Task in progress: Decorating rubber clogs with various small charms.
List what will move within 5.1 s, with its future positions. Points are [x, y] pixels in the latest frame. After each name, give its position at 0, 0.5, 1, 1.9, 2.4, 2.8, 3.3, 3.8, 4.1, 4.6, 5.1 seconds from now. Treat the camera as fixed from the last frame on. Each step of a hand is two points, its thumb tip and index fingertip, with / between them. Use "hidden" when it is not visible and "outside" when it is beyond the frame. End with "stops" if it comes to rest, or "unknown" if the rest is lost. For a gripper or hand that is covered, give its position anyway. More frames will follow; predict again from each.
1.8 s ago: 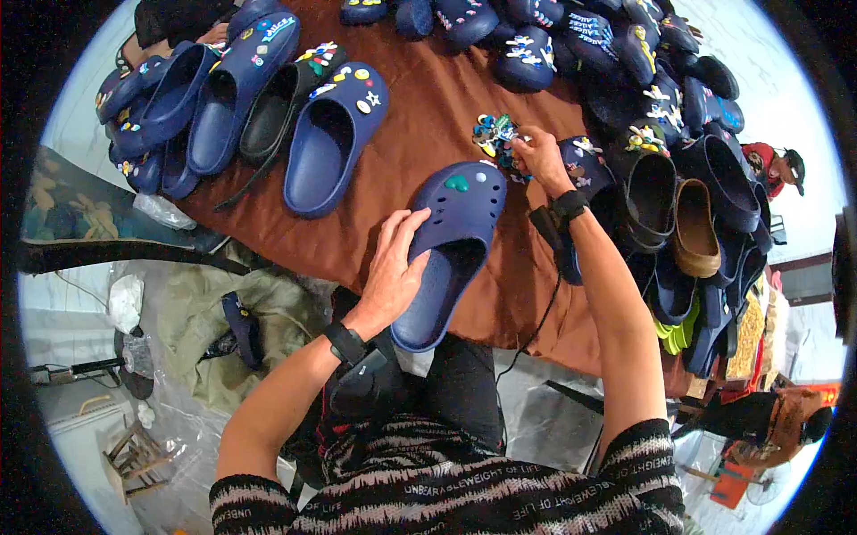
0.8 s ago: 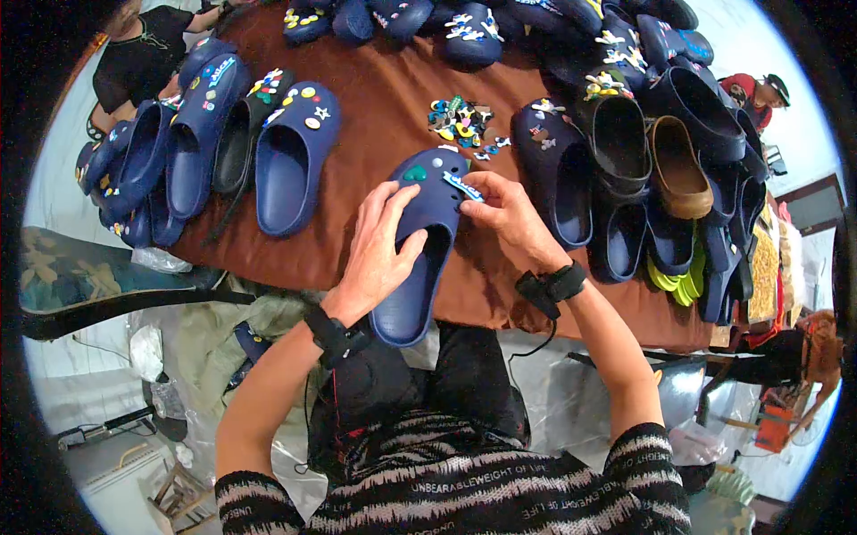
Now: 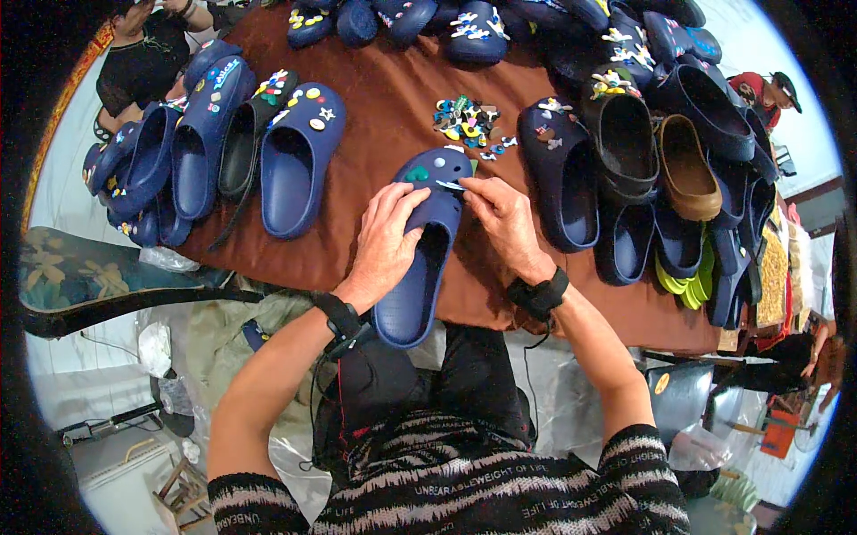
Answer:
green charm: [473, 166] [473, 166] [473, 166] [473, 166] [479, 162] [483, 159] [471, 169] [458, 172] [454, 170] [454, 172] [461, 207]
right hand: [466, 197]/[463, 183] [469, 215]/[461, 192] [465, 214]/[452, 194] [496, 158]/[496, 163] [473, 170]/[470, 154] [485, 159]/[487, 157] [472, 163]/[467, 163] [460, 165]/[468, 172] [459, 165]/[467, 177] [458, 167]/[468, 183] [477, 200]/[473, 224]

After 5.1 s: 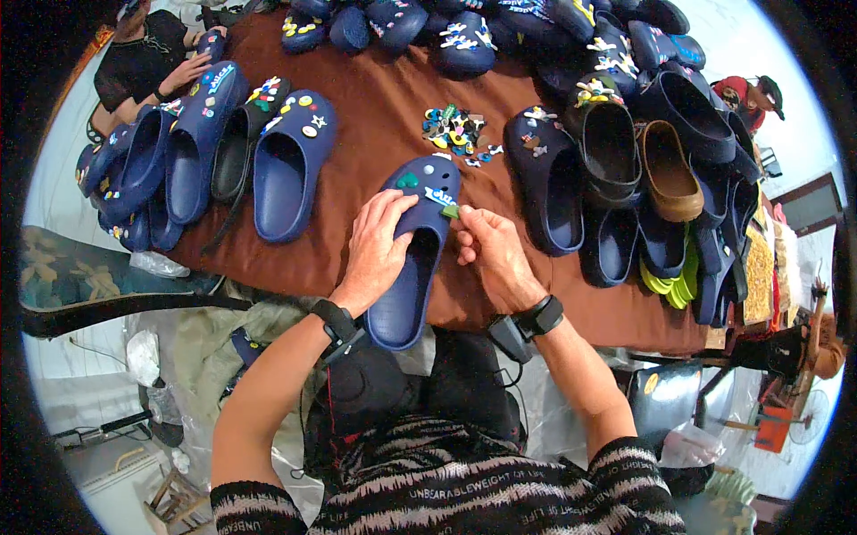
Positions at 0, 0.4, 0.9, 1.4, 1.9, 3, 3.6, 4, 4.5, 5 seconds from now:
right hand: [464, 206]/[460, 229] [456, 209]/[456, 231] [436, 214]/[452, 228] [455, 217]/[457, 209] [456, 225]/[456, 216] [456, 236]/[445, 221] [483, 171]/[477, 167] [444, 157]/[443, 151] [463, 145]/[463, 140] [447, 132]/[443, 116]

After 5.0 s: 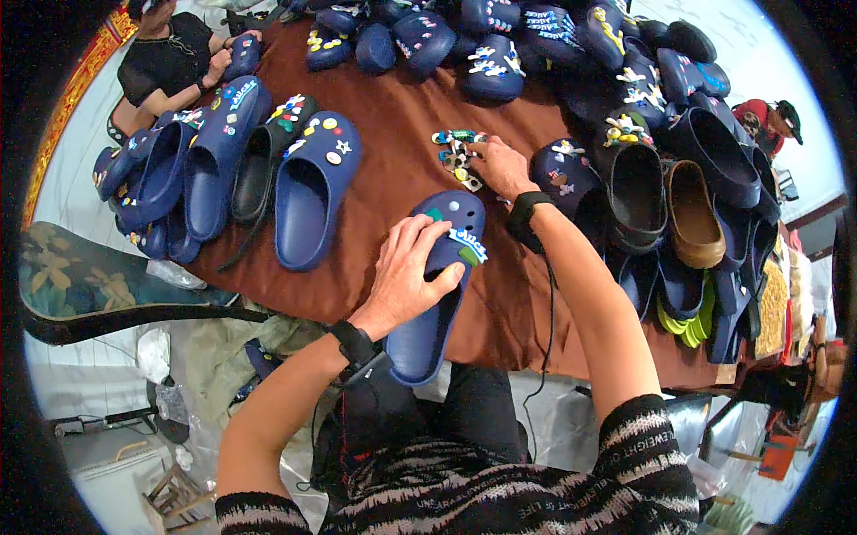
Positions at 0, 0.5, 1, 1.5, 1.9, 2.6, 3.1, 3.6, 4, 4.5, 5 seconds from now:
round yellow charm: hidden hidden [480, 196] [470, 209] stops
right hand: [472, 162]/[468, 145] [456, 179]/[467, 172] [487, 198]/[478, 198] [478, 214]/[479, 204] [486, 226]/[475, 212] [483, 221]/[471, 211] [469, 204]/[488, 212] [462, 221]/[493, 218] [467, 206]/[476, 209] [489, 198]/[485, 198] [522, 187]/[524, 175]

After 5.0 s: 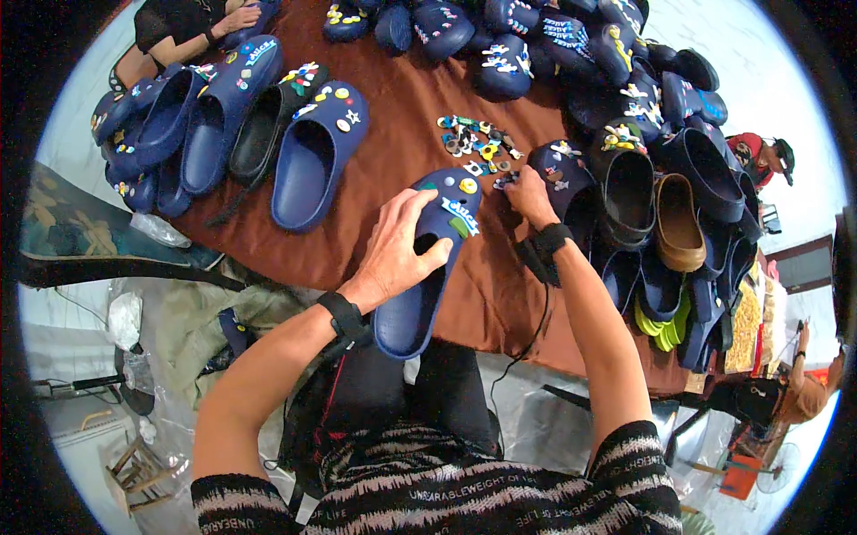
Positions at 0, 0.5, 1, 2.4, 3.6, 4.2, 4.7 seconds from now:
small pale figure charm: hidden hidden [480, 178] [466, 202] stops
left hand: [440, 245]/[428, 192] [445, 250]/[438, 205] [443, 246]/[437, 203] [447, 246]/[439, 204] [448, 247]/[442, 210] unknown
right hand: [512, 181]/[516, 170] [499, 171]/[496, 168] [479, 181]/[491, 170] [476, 210]/[469, 202] [467, 204]/[464, 203] [463, 204]/[490, 211] [481, 202]/[482, 217]

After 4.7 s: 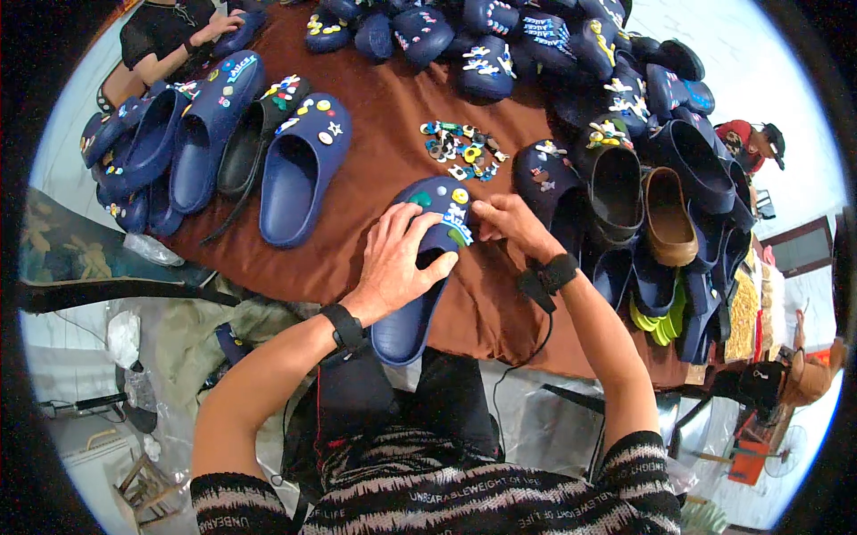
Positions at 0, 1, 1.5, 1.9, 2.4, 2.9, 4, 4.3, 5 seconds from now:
small white rabbit charm: hidden hidden hidden hidden [488, 161] [445, 170] [411, 223] [410, 222] [414, 211]
left hand: [446, 258]/[434, 217] [408, 272]/[400, 237] [402, 267]/[400, 238] stops
right hand: [474, 207]/[476, 222] [495, 175]/[489, 173] [501, 174]/[500, 173] [489, 173]/[498, 166] [488, 164]/[498, 164] [452, 175]/[451, 168] [417, 230]/[421, 223] [421, 234]/[425, 230] [419, 208]/[421, 203]

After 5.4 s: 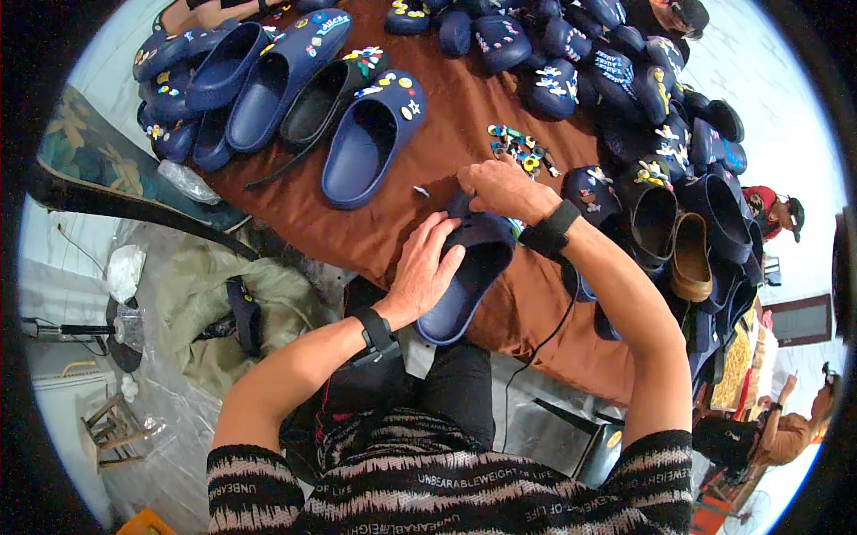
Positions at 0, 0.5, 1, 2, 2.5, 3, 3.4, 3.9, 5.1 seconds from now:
small white rabbit charm: [420, 191] [406, 197] [421, 172] [466, 197] [466, 205] [470, 207] [471, 209] [472, 215] [474, 208]
right hand: [475, 197]/[475, 189] [409, 202]/[410, 190] [423, 184]/[423, 177] [473, 199]/[469, 191] [477, 210]/[475, 203] [473, 210]/[470, 203] [478, 211]/[461, 174] [479, 221]/[457, 185] [558, 173]/[558, 167]

